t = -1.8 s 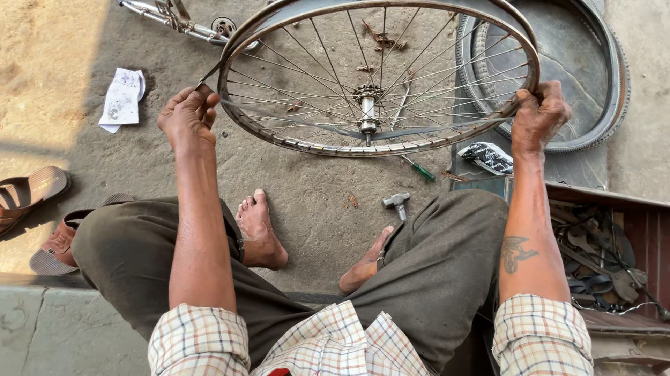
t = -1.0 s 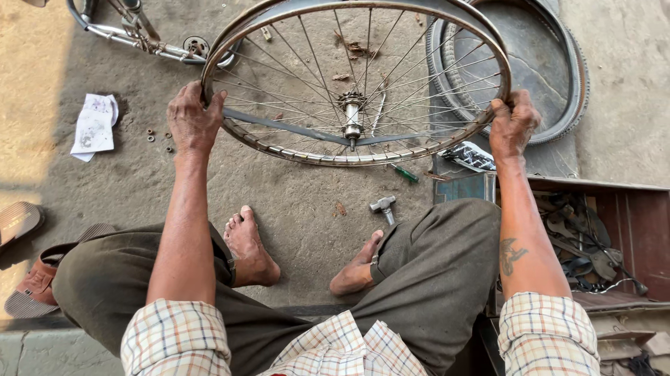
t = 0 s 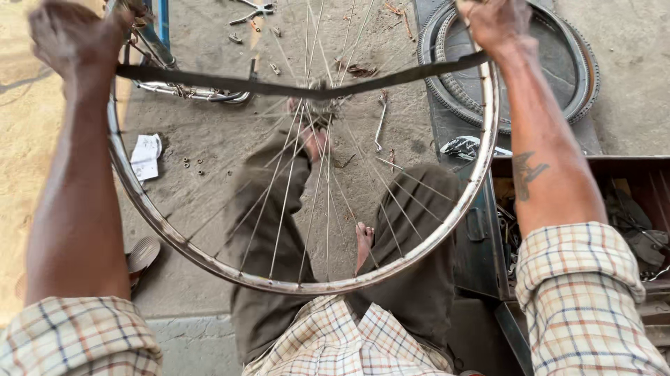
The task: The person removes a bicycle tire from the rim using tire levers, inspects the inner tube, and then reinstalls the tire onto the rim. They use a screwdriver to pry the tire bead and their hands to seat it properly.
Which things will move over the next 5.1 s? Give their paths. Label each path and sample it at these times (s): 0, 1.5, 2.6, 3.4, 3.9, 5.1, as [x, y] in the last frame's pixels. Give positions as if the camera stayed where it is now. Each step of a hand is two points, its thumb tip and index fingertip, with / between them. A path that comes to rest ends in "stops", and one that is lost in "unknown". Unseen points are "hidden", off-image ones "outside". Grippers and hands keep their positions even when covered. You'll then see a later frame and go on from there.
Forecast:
spoked metal bicycle wheel: [314, 110] [343, 164] [344, 165] [340, 165] [339, 162] [342, 149]
black rubber rim strip: [309, 93] [339, 129] [330, 134] [331, 169] [331, 188] [360, 231]
left hand: [151, 20]/[101, 20] [241, 127]/[237, 120] [206, 130]/[209, 129] [192, 185]/[193, 177] [192, 204]/[189, 198] [241, 246]/[237, 239]
right hand: outside/[462, 13] [457, 134]/[462, 127] [476, 140]/[476, 139] [503, 170]/[493, 164] [517, 187]/[503, 182] [492, 234]/[488, 226]

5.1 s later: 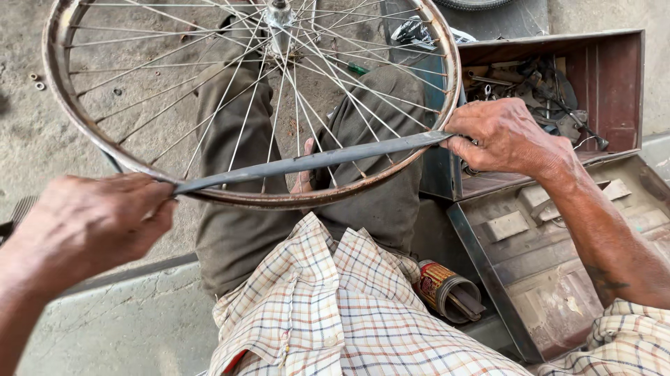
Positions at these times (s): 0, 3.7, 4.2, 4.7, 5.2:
spoked metal bicycle wheel: [270, 52] outside [294, 20] [254, 21] [282, 63]
black rubber rim strip: [312, 161] outside [296, 20] outside [271, 34]
left hand: [163, 205]/[155, 196] outside outside [265, 46]/[249, 42] [271, 47]/[263, 60]
right hand: [454, 141]/[449, 132] [339, 35]/[337, 17] [311, 55]/[320, 3] [290, 129]/[294, 95] [301, 140]/[298, 109]

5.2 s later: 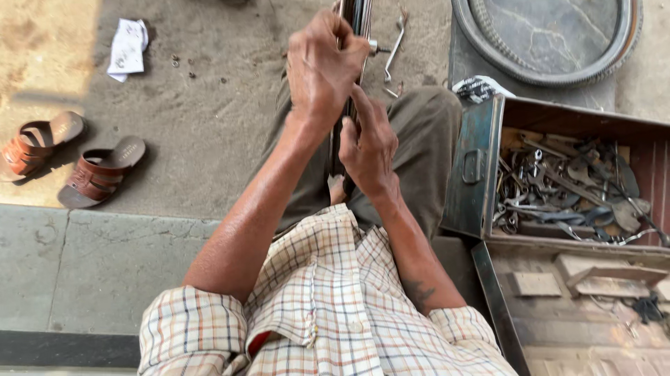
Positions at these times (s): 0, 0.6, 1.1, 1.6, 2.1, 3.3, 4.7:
spoked metal bicycle wheel: [354, 50] [364, 58] [356, 62] [365, 66] [363, 85] [377, 101] [393, 80]
black rubber rim strip: [352, 26] [360, 55] [355, 62] [369, 67] [368, 91] [379, 110] [397, 92]
left hand: [349, 37]/[340, 45] [355, 95]/[343, 92] [346, 101]/[338, 99] [356, 115]/[350, 114] [343, 151]/[343, 128] [361, 141]/[368, 150] [421, 13]/outside
right hand: [351, 119]/[356, 86] [342, 134]/[353, 123] [340, 146]/[347, 118] [347, 127]/[348, 114] [362, 122]/[352, 117] [352, 174]/[355, 166] [377, 144]/[381, 122]

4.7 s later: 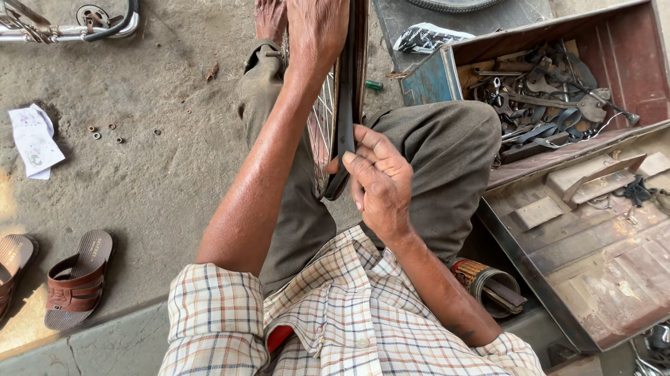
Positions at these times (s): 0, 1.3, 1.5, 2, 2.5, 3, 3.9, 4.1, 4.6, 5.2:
spoked metal bicycle wheel: [337, 78] [335, 27] [325, 20] [336, 33] [307, 20] [317, 22] [314, 36] [293, 33] [307, 10] [304, 32]
black rubber rim strip: [347, 89] [350, 32] [332, 25] [344, 38] [317, 22] [332, 26] [321, 41] [303, 37] [320, 14] [320, 34]
left hand: outside outside outside outside/[324, 17] outside outside outside outside outside outside
right hand: [351, 156]/[345, 131] [363, 137]/[370, 120] [346, 133]/[352, 126] [357, 103]/[365, 85] [336, 92]/[345, 74] [341, 156]/[352, 144] [344, 104]/[355, 88] [330, 138]/[340, 122] [348, 178]/[356, 168] [355, 200]/[349, 187]

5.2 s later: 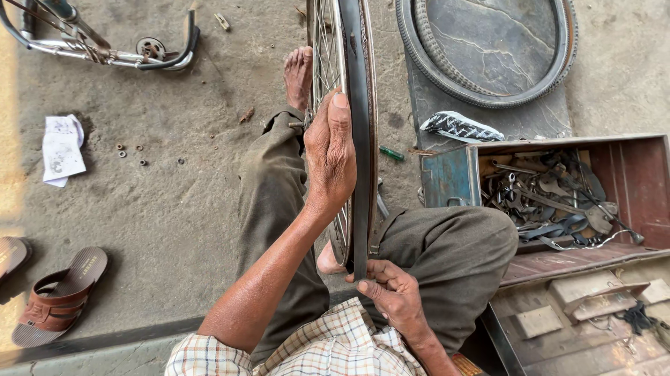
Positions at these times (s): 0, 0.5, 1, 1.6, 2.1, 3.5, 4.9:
spoked metal bicycle wheel: [348, 125] [353, 127] [354, 122] [353, 125] [360, 154] [358, 151] [324, 169]
black rubber rim strip: [362, 131] [366, 132] [369, 126] [370, 128] [373, 189] [368, 151] [329, 168]
left hand: [338, 100]/[351, 92] [343, 116]/[351, 143] [347, 132]/[364, 129] [366, 146]/[365, 122] [370, 135]/[370, 113] [363, 193]/[350, 161] [319, 115]/[311, 139]
right hand: [362, 283]/[358, 266] [360, 275]/[357, 277] [370, 275]/[367, 275] [372, 276]/[366, 274] [360, 279]/[360, 273] [436, 111]/[407, 94] [348, 286]/[341, 270]

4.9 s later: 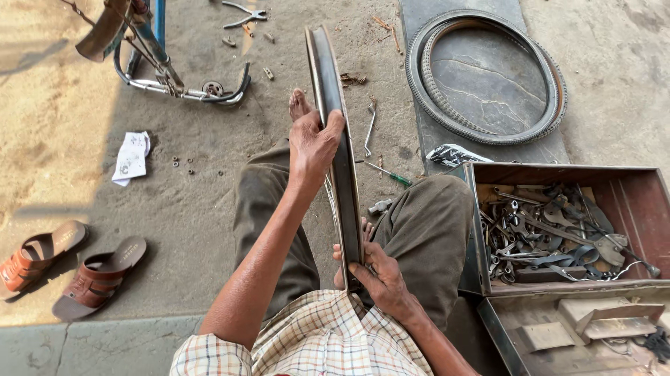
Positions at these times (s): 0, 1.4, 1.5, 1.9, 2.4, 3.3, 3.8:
spoked metal bicycle wheel: [337, 157] [347, 156] [344, 158] [330, 161] [324, 161] [323, 179] [328, 160]
black rubber rim strip: [341, 157] [356, 156] [351, 158] [335, 157] [325, 158] [322, 180] [331, 152]
left hand: [336, 113]/[329, 135] [348, 205]/[334, 203] [346, 195]/[326, 181] [337, 185]/[328, 180] [329, 183]/[322, 186] [317, 206]/[305, 203] [330, 165]/[325, 166]
right hand: [352, 265]/[347, 249] [375, 191]/[370, 175] [375, 194]/[372, 174] [359, 216]/[354, 202] [346, 225]/[341, 220] [354, 229]/[349, 224] [334, 234]/[344, 201]

